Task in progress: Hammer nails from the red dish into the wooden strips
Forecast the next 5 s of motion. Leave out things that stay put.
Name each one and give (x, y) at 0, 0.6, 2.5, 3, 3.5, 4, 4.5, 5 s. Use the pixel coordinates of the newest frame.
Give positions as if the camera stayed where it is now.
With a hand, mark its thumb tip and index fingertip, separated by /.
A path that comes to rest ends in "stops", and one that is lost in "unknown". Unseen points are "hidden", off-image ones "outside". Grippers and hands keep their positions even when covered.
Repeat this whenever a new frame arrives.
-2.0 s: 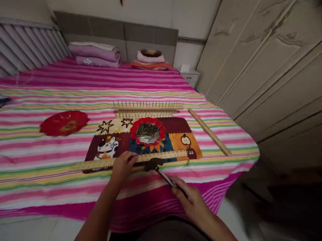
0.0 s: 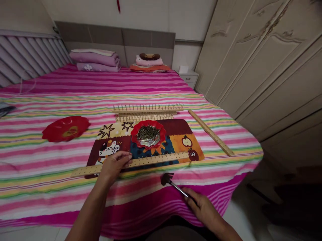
left hand: (133, 156)/(130, 156) (135, 159)/(134, 159) (148, 142)/(149, 143) (148, 140)/(149, 141) (142, 143)/(143, 140) (118, 171)/(121, 172) (123, 167)/(123, 169) (127, 180)/(129, 182)

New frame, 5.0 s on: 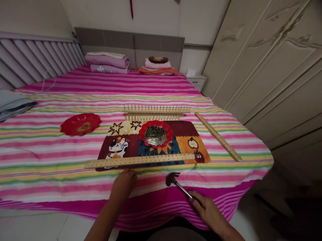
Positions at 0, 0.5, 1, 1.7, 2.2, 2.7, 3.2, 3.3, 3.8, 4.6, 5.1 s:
claw hammer: (183, 189) (183, 190) (183, 189) (183, 190) (161, 170) (158, 169) (183, 192) stops
metal nail: hidden hidden (133, 167) (137, 157) (139, 159) (137, 159) hidden hidden hidden hidden hidden
left hand: (135, 175)/(136, 178) (133, 175)/(136, 174) (133, 168)/(132, 168) (138, 157)/(137, 157) (137, 158)/(138, 159) (137, 159)/(138, 160) (150, 144)/(151, 144) (155, 141)/(156, 142) (156, 139)/(157, 142) (132, 157)/(130, 156) (133, 156)/(133, 157)
right hand: (191, 198)/(185, 193) (190, 198)/(185, 192) (190, 197)/(185, 192) (190, 199)/(185, 193) (169, 179)/(162, 170) (166, 176)/(158, 169) (192, 199)/(186, 197) (191, 198)/(186, 196) (191, 197)/(185, 197) (190, 199)/(184, 193) (190, 199)/(184, 193)

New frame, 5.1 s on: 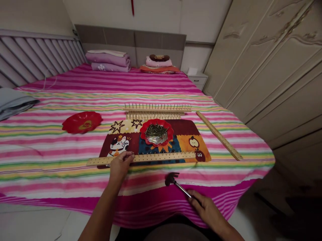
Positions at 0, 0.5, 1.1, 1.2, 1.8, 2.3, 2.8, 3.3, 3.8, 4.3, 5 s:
claw hammer: (182, 189) (168, 179) (149, 161) (156, 166) (184, 188) (183, 187) (182, 187) (182, 187) (182, 187) (182, 188) (149, 163)
metal nail: hidden hidden hidden hidden hidden hidden (135, 146) (128, 155) (129, 155) (130, 156) (130, 158)
left hand: (134, 155)/(133, 155) (134, 156)/(134, 157) (133, 157)/(134, 160) (133, 157)/(134, 158) (156, 140)/(157, 141) (157, 138)/(157, 140) (137, 146)/(134, 145) (127, 157)/(128, 154) (131, 155)/(129, 154) (131, 155)/(130, 155) (130, 157)/(131, 159)
right hand: (190, 197)/(185, 191) (177, 190)/(171, 179) (158, 168)/(151, 159) (165, 174)/(157, 163) (192, 196)/(185, 190) (192, 195)/(184, 190) (190, 195)/(185, 189) (188, 195)/(184, 189) (189, 195)/(185, 190) (189, 195)/(185, 190) (156, 170)/(149, 162)

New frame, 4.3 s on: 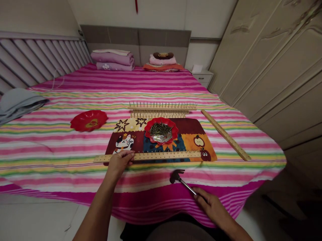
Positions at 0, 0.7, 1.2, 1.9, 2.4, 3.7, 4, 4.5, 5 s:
claw hammer: (187, 187) (154, 161) (160, 168) (181, 202) (195, 188) (194, 187) (194, 187) (194, 187) (191, 156)
perforated wooden strip: (148, 156) (148, 156) (148, 156) (165, 153) (177, 150) stops
left hand: (136, 153)/(135, 153) (135, 154)/(136, 157) (134, 155)/(134, 155) (153, 156)/(152, 152) (162, 150)/(162, 146) (168, 147)/(166, 147) (168, 146)/(165, 146) (168, 147)/(167, 147) (168, 148)/(168, 149)
right hand: (194, 194)/(189, 189) (161, 168)/(154, 160) (167, 176)/(159, 166) (193, 215)/(183, 207) (204, 197)/(196, 191) (202, 195)/(195, 190) (202, 195)/(194, 189) (202, 195)/(194, 190) (197, 167)/(191, 157)

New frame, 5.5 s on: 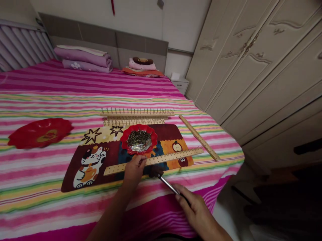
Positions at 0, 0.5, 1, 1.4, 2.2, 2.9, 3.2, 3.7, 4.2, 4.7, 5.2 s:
claw hammer: (170, 186) (171, 192) (171, 193) (171, 192) (171, 193) (172, 194) (172, 195) (161, 163) (169, 194) stops
metal nail: hidden hidden hidden (135, 149) (139, 160) (142, 159) (142, 160) (142, 160) hidden hidden hidden
left hand: (146, 160)/(147, 161) (143, 147)/(143, 148) (135, 151)/(134, 153) (137, 150)/(134, 149) (141, 161)/(139, 160) (142, 159)/(142, 159) (141, 160)/(141, 161) (142, 160)/(142, 163) (140, 161)/(141, 160) (137, 147)/(137, 151) (135, 151)/(134, 151)
right hand: (178, 195)/(171, 183) (179, 200)/(172, 193) (178, 201)/(172, 193) (177, 201)/(171, 193) (178, 201)/(172, 195) (178, 202)/(172, 194) (178, 203)/(171, 195) (168, 176)/(163, 163) (177, 203)/(170, 192) (177, 204)/(171, 198) (176, 204)/(170, 199)

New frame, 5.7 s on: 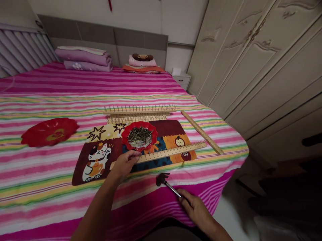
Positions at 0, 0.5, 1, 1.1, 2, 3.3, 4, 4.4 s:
claw hammer: (173, 189) (173, 190) (169, 179) (168, 170) (174, 188) stops
left hand: (140, 157)/(140, 155) (141, 154)/(139, 154) (141, 155)/(142, 155) (142, 155)/(142, 156) (137, 149)/(138, 149) (136, 158)/(135, 154) stops
right hand: (180, 197)/(174, 191) (180, 197)/(174, 190) (177, 190)/(171, 181) (174, 181)/(168, 172) (182, 195)/(175, 188) (180, 194)/(174, 190) stops

